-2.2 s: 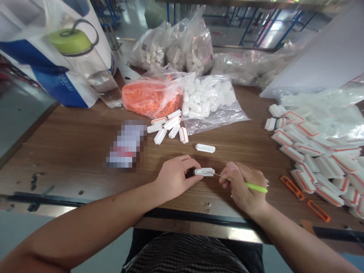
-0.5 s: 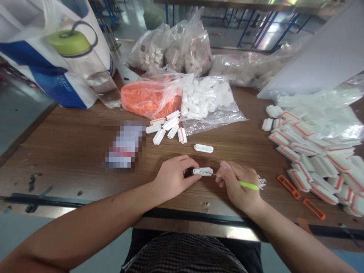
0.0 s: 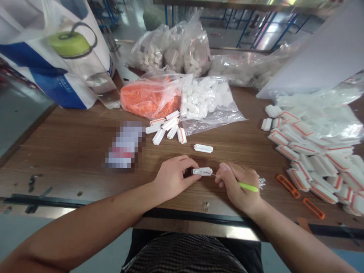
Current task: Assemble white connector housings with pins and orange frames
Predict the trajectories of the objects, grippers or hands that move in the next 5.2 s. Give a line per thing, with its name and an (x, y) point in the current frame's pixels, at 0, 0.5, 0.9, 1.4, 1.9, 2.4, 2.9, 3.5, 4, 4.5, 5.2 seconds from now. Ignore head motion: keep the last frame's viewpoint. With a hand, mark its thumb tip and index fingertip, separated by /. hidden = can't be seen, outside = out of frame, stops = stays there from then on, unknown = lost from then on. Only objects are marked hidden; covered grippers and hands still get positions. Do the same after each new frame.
green-handled pick tool: (239, 184) (244, 184) (242, 184) (242, 183) (243, 180) (242, 181) (245, 182) (246, 181) (244, 181) (242, 182) (240, 179)

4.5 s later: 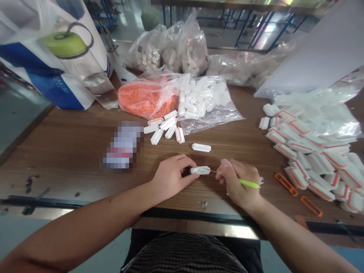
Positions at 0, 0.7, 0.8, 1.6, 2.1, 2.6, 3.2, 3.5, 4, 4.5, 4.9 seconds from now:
green-handled pick tool: (239, 180) (237, 178) (240, 180) (235, 183) (234, 183) (233, 183) (231, 181) (243, 175) (239, 177) (238, 178) (242, 179)
right hand: (222, 162)/(219, 179) (220, 161)/(218, 179) (222, 162)/(218, 180) (218, 164)/(214, 181) (217, 165)/(212, 181) (216, 165)/(212, 181) (215, 164)/(211, 181) (227, 157)/(221, 176) stops

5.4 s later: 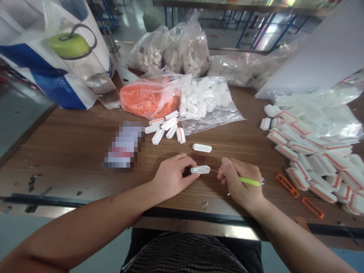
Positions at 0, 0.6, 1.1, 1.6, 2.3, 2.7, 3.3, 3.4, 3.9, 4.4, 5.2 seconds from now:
left hand: (197, 173)/(196, 171) (197, 173)/(196, 171) (209, 174)/(206, 169) stops

